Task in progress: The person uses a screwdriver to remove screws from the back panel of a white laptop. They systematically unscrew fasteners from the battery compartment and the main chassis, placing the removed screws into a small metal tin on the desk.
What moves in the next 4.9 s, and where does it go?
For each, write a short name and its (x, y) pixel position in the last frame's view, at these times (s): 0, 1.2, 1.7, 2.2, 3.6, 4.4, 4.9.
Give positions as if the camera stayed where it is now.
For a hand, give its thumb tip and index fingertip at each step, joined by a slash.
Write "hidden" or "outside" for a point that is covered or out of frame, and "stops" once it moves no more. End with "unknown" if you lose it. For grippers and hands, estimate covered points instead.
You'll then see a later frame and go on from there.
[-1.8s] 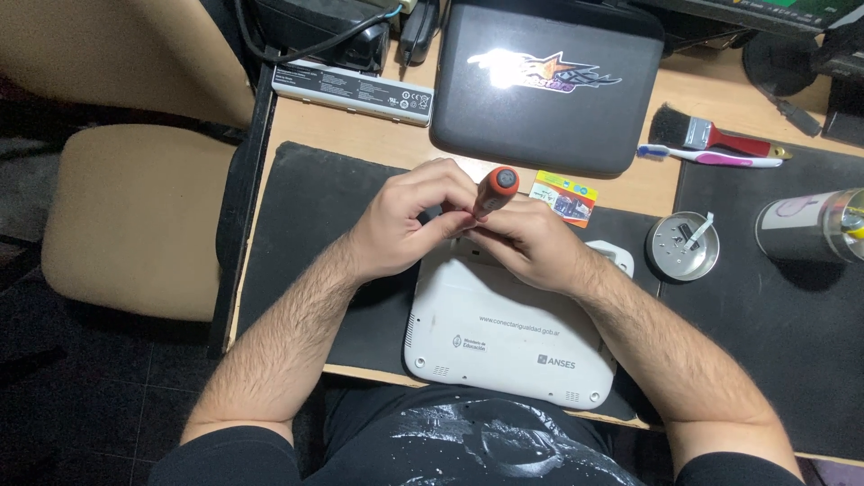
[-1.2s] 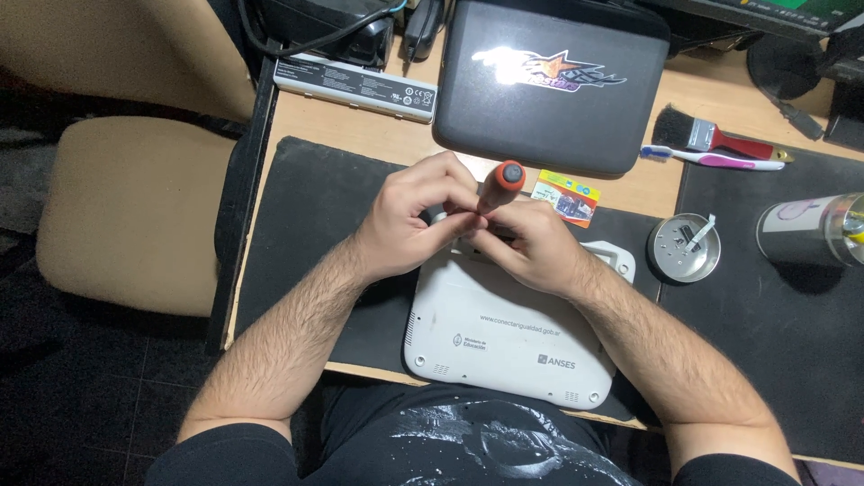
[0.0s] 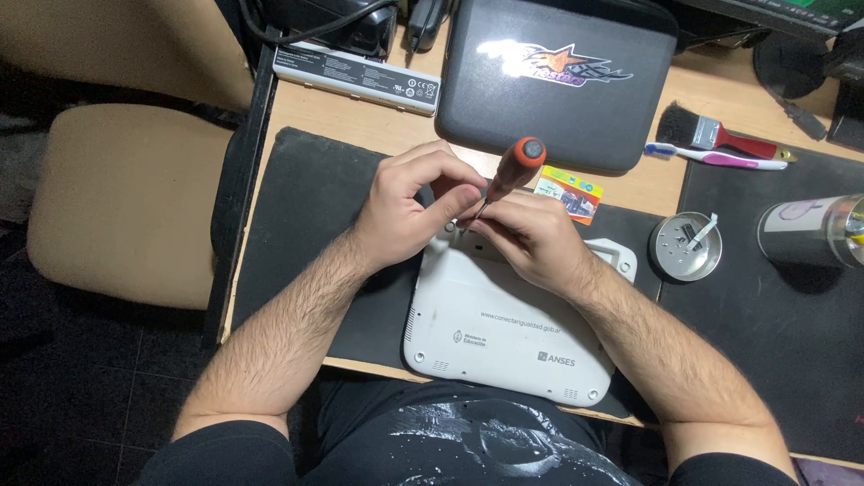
orange-handled screwdriver: (506, 178) (512, 187) (511, 181) (508, 181) (519, 199) (507, 202) (502, 192)
left hand: (479, 187)/(486, 182) (489, 202)/(501, 206) (497, 214)/(499, 205) (493, 211)/(503, 199) (486, 209)/(510, 216) (492, 218)/(487, 219) (496, 216)/(491, 219)
right hand: (471, 216)/(460, 218) (476, 223)/(475, 229) (469, 219)/(475, 233) (462, 217)/(467, 229) (475, 221)/(480, 227) stops

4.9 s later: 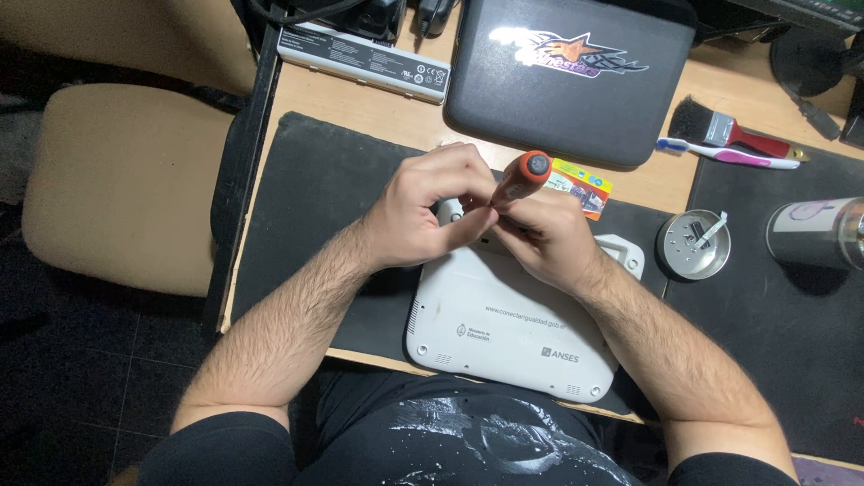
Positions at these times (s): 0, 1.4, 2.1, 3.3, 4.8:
orange-handled screwdriver: (513, 185) (515, 173) (795, 177) (844, 184) hidden
left hand: (509, 210)/(503, 213) (508, 205)/(490, 196) (508, 198)/(501, 206) (485, 194)/(482, 211) (504, 199)/(505, 211)
right hand: (490, 215)/(489, 220) (482, 213)/(479, 226) (624, 210)/(612, 207) (695, 252)/(686, 239) (597, 205)/(607, 181)

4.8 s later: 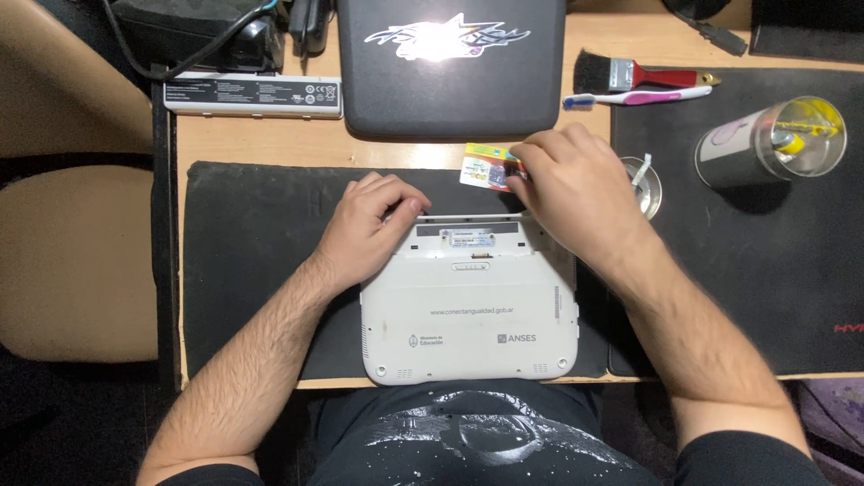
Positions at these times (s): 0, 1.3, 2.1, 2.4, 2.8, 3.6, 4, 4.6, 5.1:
orange-handled screwdriver: hidden (572, 189) (572, 189) (572, 189) (572, 189) (572, 189) (572, 189) (572, 189) (588, 211)
white laptop: (468, 296) (464, 293) (468, 291) (467, 289) (466, 288) (468, 287) (467, 290) (462, 273) (462, 273)
colorful plastic card: (491, 167) hidden hidden hidden hidden hidden hidden (611, 304) (611, 304)
left hand: (418, 196)/(427, 208) (431, 215)/(435, 214) (426, 213)/(435, 212) (401, 212)/(413, 206) (400, 215)/(407, 207) (398, 210)/(418, 212) (405, 217)/(416, 206) (399, 194)/(406, 188) (432, 259)/(419, 207)
right hand: (516, 179)/(518, 154) (542, 244)/(540, 241) (535, 226)/(532, 226) (489, 235)/(483, 232) (416, 236)/(430, 233) (407, 232)/(412, 229) (502, 227)/(500, 222) (625, 249)/(627, 235) (611, 259)/(616, 258)

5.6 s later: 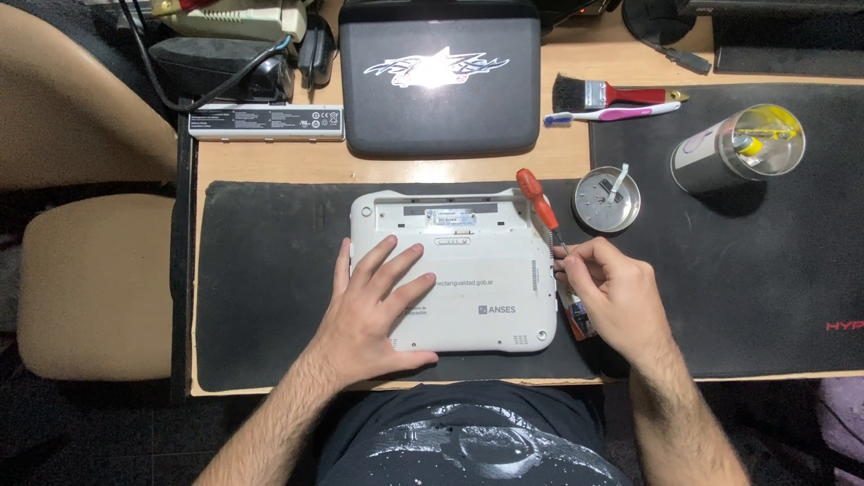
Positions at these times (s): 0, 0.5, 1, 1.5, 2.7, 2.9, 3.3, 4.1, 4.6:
orange-handled screwdriver: (547, 216) (555, 196) (701, 262) (617, 338) (605, 331) (631, 347) (608, 329) (604, 344) (615, 327)
white laptop: (452, 271) (449, 252) stops
left hand: (442, 360)/(433, 279) (436, 340)/(431, 258) (444, 310)/(432, 265) (445, 295)/(440, 264) (667, 389)/(636, 328) (641, 359)/(703, 333) (594, 340)/(640, 344) (587, 345)/(570, 329) (598, 325)/(616, 328)
right hand: (567, 257)/(564, 266) (574, 242)/(568, 249) (616, 278)/(626, 274) (565, 330)/(566, 328) (566, 315)/(564, 321) (566, 318)/(567, 327) (564, 333)/(574, 331) (549, 329)/(568, 333) (560, 321)/(540, 318)

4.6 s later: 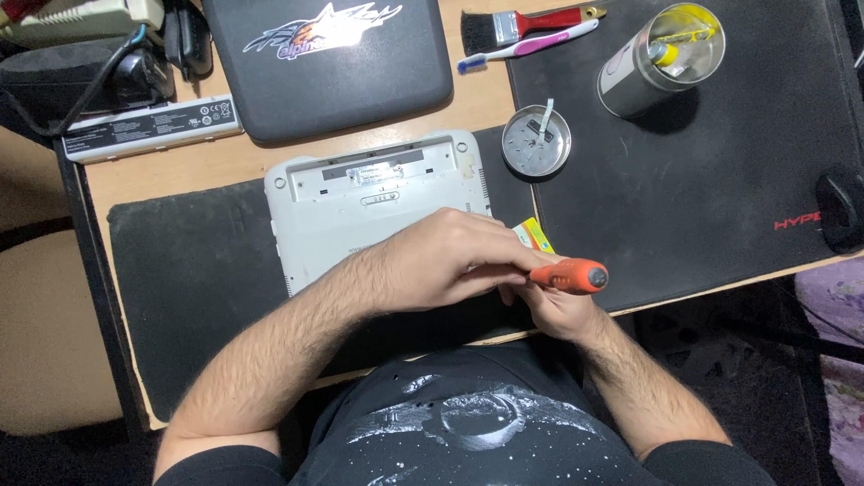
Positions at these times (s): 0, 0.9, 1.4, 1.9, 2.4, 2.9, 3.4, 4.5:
orange-handled screwdriver: (551, 275) (555, 246) (692, 111) (664, 117) (517, 292) (491, 326) (483, 316) (484, 327)
left hand: (531, 278)/(548, 277) (509, 281)/(499, 226) (398, 238)/(391, 238) (397, 242)/(390, 241) (400, 241)/(393, 243) (415, 271)/(424, 258) (467, 331)/(474, 309) (461, 318)/(491, 316)
right hand: (511, 276)/(493, 277) (497, 271)/(496, 265) (578, 155)/(570, 159) (558, 156)/(546, 162) (461, 288)/(451, 299) (449, 306)/(435, 302) (452, 323)/(466, 307) (447, 309)/(444, 305)

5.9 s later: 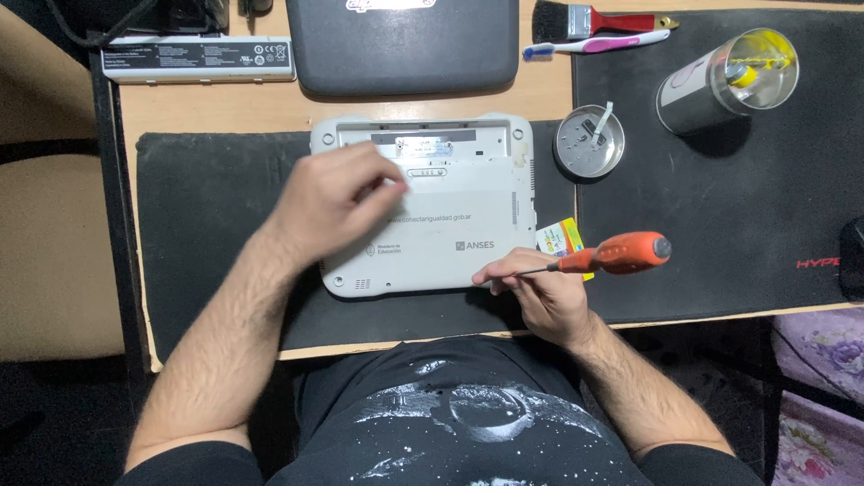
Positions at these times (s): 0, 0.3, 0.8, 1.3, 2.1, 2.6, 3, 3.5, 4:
orange-handled screwdriver: (583, 261) (708, 189) (691, 127) (454, 255) (430, 311) (410, 316) (395, 300) (393, 319) (389, 314)
left hand: (401, 186)/(404, 184) (376, 185)/(370, 193) (338, 215)/(328, 217) (342, 228)/(340, 231) (346, 283)/(369, 251) (395, 351)/(399, 317) (407, 340)/(398, 322) (401, 306)/(377, 314) (384, 303)/(391, 308)
right hand: (504, 275)/(486, 273) (588, 206)/(557, 208) (637, 133)/(636, 139) (400, 278)/(382, 281) (389, 299)/(380, 292) (437, 339)/(413, 289) (387, 298)/(397, 285) (370, 310)/(380, 298) (373, 310)/(374, 304)

